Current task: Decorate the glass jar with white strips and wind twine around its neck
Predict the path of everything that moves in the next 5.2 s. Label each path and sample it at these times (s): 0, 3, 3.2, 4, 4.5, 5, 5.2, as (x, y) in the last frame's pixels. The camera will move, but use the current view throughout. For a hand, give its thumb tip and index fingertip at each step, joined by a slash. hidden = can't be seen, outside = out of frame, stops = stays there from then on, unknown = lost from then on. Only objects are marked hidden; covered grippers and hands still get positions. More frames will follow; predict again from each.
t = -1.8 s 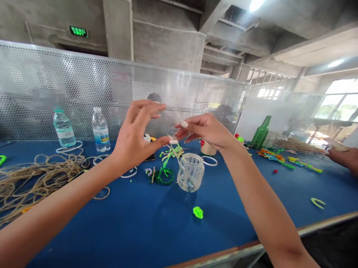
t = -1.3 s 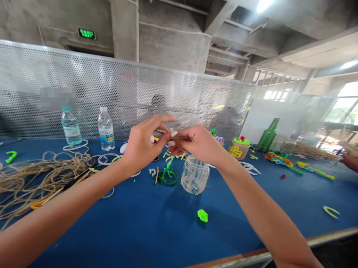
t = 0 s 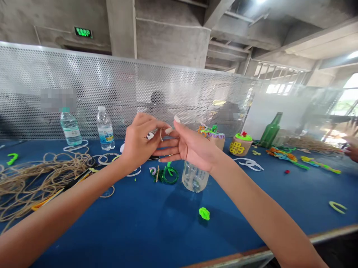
clear glass jar: (195, 176) (205, 172) (202, 169) (207, 171) stops
left hand: (162, 128)/(171, 131) (195, 161)/(196, 167) (192, 159)/(195, 166) (201, 161)/(198, 168) (198, 151)/(201, 159) (198, 157)/(196, 166) (196, 156)/(199, 162)

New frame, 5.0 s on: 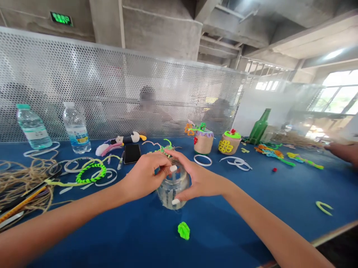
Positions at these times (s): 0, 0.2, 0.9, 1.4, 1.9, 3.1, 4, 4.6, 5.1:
left hand: (172, 165)/(169, 177) (168, 165)/(173, 171) (161, 183)/(155, 195) (166, 187)/(163, 189) (164, 183)/(169, 186) (168, 167)/(167, 174) (166, 171)/(172, 172) (170, 171)/(169, 176) (171, 168)/(169, 174)

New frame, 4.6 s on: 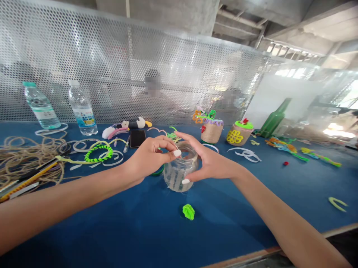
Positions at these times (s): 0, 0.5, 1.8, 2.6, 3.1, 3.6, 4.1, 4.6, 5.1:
clear glass jar: (181, 168) (181, 169) (173, 178) (153, 193) (156, 198) (169, 180) (172, 171) (170, 169) (168, 167)
whitish adhesive strip: hidden hidden hidden hidden (167, 193) (172, 173) (173, 167) (172, 172) (168, 169)
left hand: (179, 153)/(178, 158) (181, 149)/(178, 156) (165, 122)/(169, 130) (144, 115)/(154, 97) (157, 163)/(159, 175) (165, 148)/(169, 163) (162, 181)/(160, 190) (158, 199)/(159, 192) (152, 195)/(153, 189)
right hand: (183, 182)/(174, 132) (184, 183)/(174, 132) (179, 206)/(165, 140) (157, 216)/(160, 153) (147, 255)/(181, 153) (154, 198)/(167, 150) (167, 180)/(176, 149) stops

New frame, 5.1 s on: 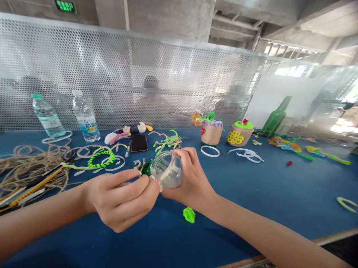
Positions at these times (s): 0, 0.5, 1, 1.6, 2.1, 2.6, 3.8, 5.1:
clear glass jar: (167, 170) (173, 167) (178, 169) (179, 168) (178, 168) (183, 166) stops
whitish adhesive strip: (166, 172) (145, 178) (147, 163) (165, 167) (159, 168) (143, 160) (141, 160) (162, 180)
left hand: (150, 197)/(151, 192) (118, 190)/(123, 195) (135, 163)/(128, 128) (161, 164)/(156, 179) (152, 169)/(147, 181) (133, 155)/(133, 151) (144, 161)/(142, 171) (166, 171)/(162, 177)
right hand: (164, 182)/(173, 153) (165, 181)/(173, 151) (166, 174)/(179, 150) (168, 175)/(178, 150) (171, 181)/(170, 151) (180, 170)/(179, 149) (182, 167)/(186, 150) (179, 177)/(181, 152)

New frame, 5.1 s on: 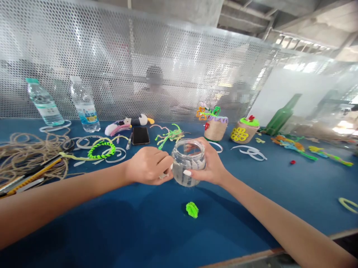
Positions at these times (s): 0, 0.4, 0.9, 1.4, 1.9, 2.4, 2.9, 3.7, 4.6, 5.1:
whitish adhesive strip: (166, 174) (172, 169) (168, 173) (130, 172) (101, 162) (129, 119) (139, 156) hidden (179, 62) (179, 63)
left hand: (171, 165)/(166, 172) (168, 172)/(164, 174) (161, 181)/(156, 180) (137, 162)/(143, 134) (105, 155)/(109, 119) unknown
right hand: (183, 172)/(186, 146) (185, 172)/(187, 145) (189, 171)/(188, 145) (217, 146)/(222, 101) (111, 155)/(125, 179) (142, 107)/(142, 61) (158, 128)/(161, 139) (204, 51)/outside (193, 64)/(182, 49) (207, 57)/(204, 60)

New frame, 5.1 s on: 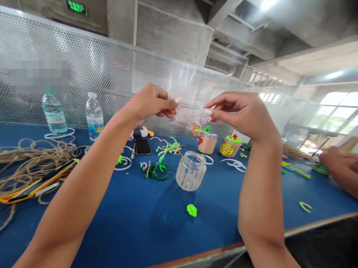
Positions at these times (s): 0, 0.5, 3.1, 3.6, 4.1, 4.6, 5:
clear glass jar: (191, 171) (191, 171) (190, 176) (188, 185) (186, 183) stops
left hand: (182, 98)/(176, 109) (195, 116)/(187, 64) (194, 166)/(195, 170) (193, 173)/(196, 172) (191, 165)/(191, 172) (186, 165)/(185, 172) (176, 149)/(174, 157)
right hand: (209, 110)/(207, 109) (174, 106)/(165, 113) unknown

